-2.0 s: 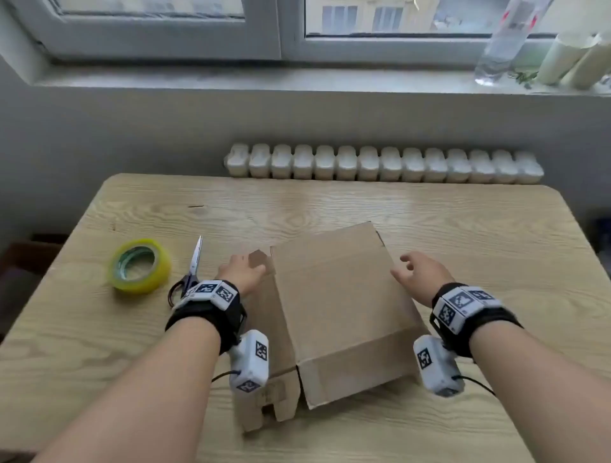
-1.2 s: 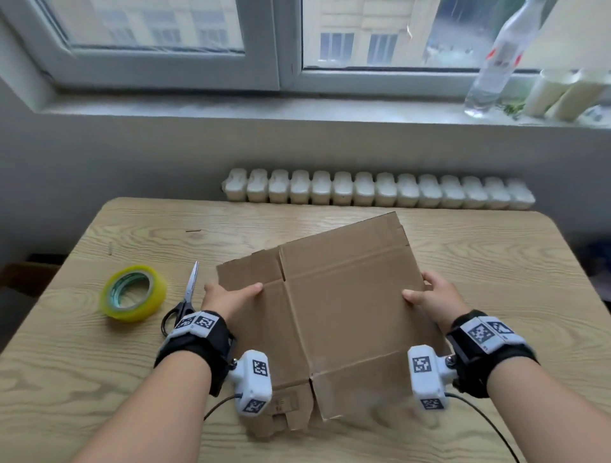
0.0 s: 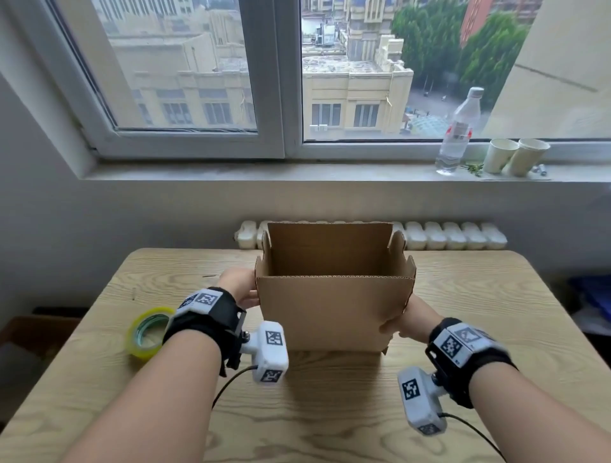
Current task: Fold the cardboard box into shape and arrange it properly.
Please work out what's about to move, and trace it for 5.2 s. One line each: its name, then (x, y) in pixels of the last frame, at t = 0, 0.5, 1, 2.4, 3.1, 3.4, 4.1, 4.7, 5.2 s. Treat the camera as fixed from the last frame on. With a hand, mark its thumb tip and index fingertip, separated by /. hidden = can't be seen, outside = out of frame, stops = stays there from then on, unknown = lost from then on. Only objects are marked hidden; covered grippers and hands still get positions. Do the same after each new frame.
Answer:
brown cardboard box: (335, 291) (336, 289) (342, 278) (318, 302) (324, 344) (317, 338) (320, 324) (334, 321) (340, 321)
left hand: (251, 284)/(263, 283) (269, 337)/(276, 323) (288, 312)/(290, 302) (247, 321)/(258, 323) (245, 292)/(237, 288) (249, 280)/(240, 271) (266, 315)/(279, 270) (281, 313)/(279, 263) (286, 319)/(283, 262)
right hand: (384, 331)/(378, 304) (383, 348)/(378, 327) (380, 348)/(382, 340) (371, 333)/(381, 300) (397, 281)/(392, 266) (318, 292)/(311, 278) (307, 323)/(304, 269) (403, 273)/(411, 269) (410, 297)/(389, 289)

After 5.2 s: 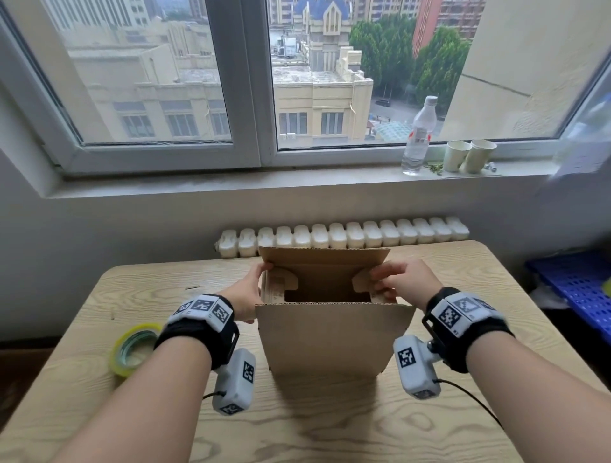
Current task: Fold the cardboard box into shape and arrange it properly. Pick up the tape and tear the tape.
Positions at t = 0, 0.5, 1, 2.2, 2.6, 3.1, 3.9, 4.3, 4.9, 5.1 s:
brown cardboard box: (329, 315) (329, 315) (329, 310) (333, 316) (325, 318) (328, 317) (379, 311) stops
left hand: (278, 318)/(270, 265) (267, 330)/(282, 275) (289, 288)/(274, 296) (293, 282)/(275, 269) (286, 281)/(273, 289) (290, 284)/(272, 296) (258, 278)/(245, 284) (156, 314)/(162, 315) (97, 357)/(115, 345) (96, 364)/(124, 351)
right hand: (391, 286)/(372, 281) (377, 271)/(365, 281) (369, 279)/(369, 279) (372, 283)/(380, 258) (371, 274)/(374, 277) (373, 275)/(377, 286) (320, 260)/(315, 257) (217, 276)/(211, 277) (154, 341)/(143, 342) (156, 366)/(143, 355)

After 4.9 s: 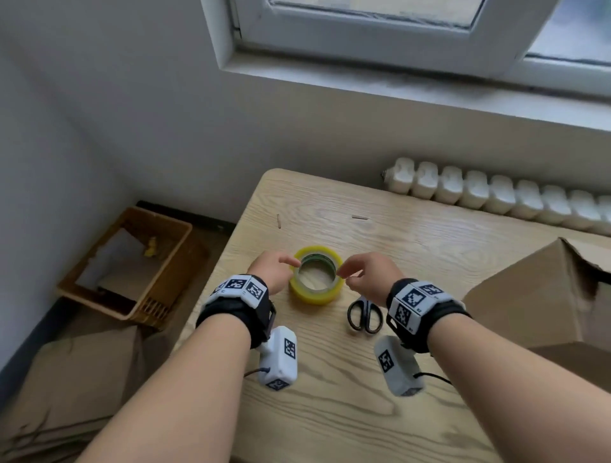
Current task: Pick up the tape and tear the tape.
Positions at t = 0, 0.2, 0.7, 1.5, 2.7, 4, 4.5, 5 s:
yellow tape roll: (317, 275) (316, 274) (352, 257) (512, 281) outside outside outside outside
left hand: (287, 272)/(304, 265) (279, 275)/(304, 271) (319, 292)/(325, 241) (484, 283)/(515, 233) outside outside outside outside
right hand: (350, 277)/(335, 273) (338, 300)/(319, 281) (337, 260)/(359, 267) (555, 250)/(490, 239) outside outside outside outside

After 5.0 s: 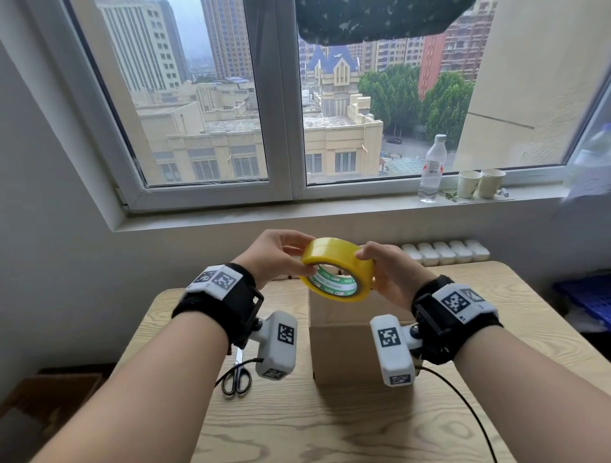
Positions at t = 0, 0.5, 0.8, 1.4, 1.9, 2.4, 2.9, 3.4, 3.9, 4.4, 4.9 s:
yellow tape roll: (337, 270) (342, 270) (344, 271) (345, 269) (352, 275) (353, 270) (351, 268) (351, 267) (360, 264) (358, 270) (352, 276)
left hand: (312, 274)/(318, 248) (339, 268)/(341, 240) (330, 269)/(331, 242) (326, 270)/(327, 247) (343, 275)/(350, 249) (340, 271)/(350, 240) (330, 270)/(334, 240) (325, 271)/(329, 244) (334, 270)/(340, 243) (344, 272)/(351, 242) (337, 278)/(344, 246)
right hand: (351, 255)/(346, 259) (347, 254)/(345, 260) (354, 253)/(351, 259) (356, 252)/(353, 257) (354, 254)/(349, 260) (355, 247)/(352, 254) (365, 248)/(362, 255) (371, 251)/(357, 255) (372, 242)/(363, 248) (368, 248)/(365, 255) (366, 259)/(355, 263)

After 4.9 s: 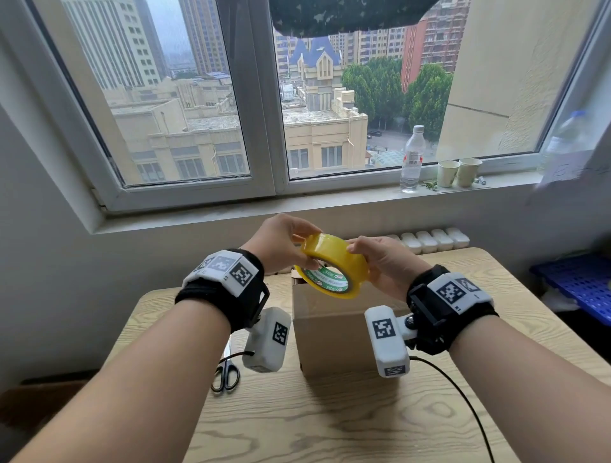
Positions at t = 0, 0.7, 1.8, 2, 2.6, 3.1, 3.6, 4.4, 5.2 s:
yellow tape roll: (331, 266) (338, 263) (339, 261) (342, 258) (350, 254) (353, 267) (357, 273) (359, 275) (365, 281)
left hand: (316, 268)/(322, 238) (326, 266)/(334, 233) (323, 262)/(334, 232) (328, 259)/(339, 228) (326, 234)/(346, 215) (327, 224)/(329, 232) (332, 230)/(329, 237) (330, 233)/(331, 242) (330, 249)/(327, 255)
right hand: (343, 249)/(334, 254) (340, 243)/(338, 248) (341, 249)/(338, 252) (342, 242)/(336, 246) (357, 234)/(349, 223) (359, 237)/(344, 237) (362, 244)/(349, 247) (363, 246)/(349, 248) (366, 252)/(352, 254)

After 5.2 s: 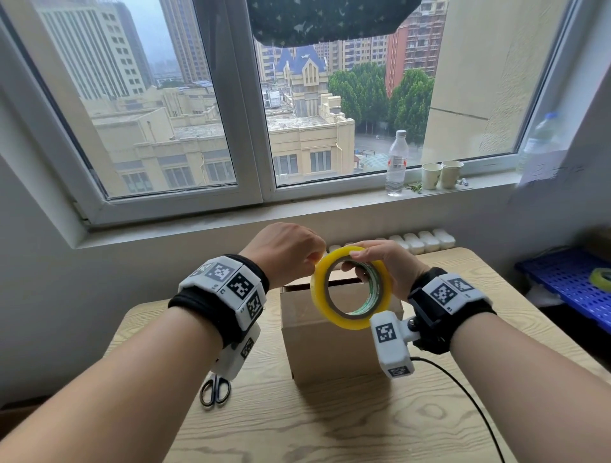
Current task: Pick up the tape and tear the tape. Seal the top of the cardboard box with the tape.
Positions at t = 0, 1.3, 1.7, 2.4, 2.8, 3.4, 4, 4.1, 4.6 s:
yellow tape roll: (350, 287) (330, 266) (301, 238) (326, 247) (338, 257) (336, 270) (328, 275) stops
left hand: (315, 257)/(312, 262) (311, 225)/(306, 234) (282, 210)/(283, 218) (302, 223)/(303, 227) (298, 260)/(301, 261) (260, 288)/(263, 288) (274, 314)/(276, 314) (275, 314)/(276, 314) (289, 311)/(288, 318)
right hand: (351, 258)/(337, 261) (358, 270)/(354, 272) (360, 260)/(352, 259) (343, 294)/(347, 281) (343, 276)/(347, 258) (348, 271)/(350, 253) (340, 272)/(338, 257) stops

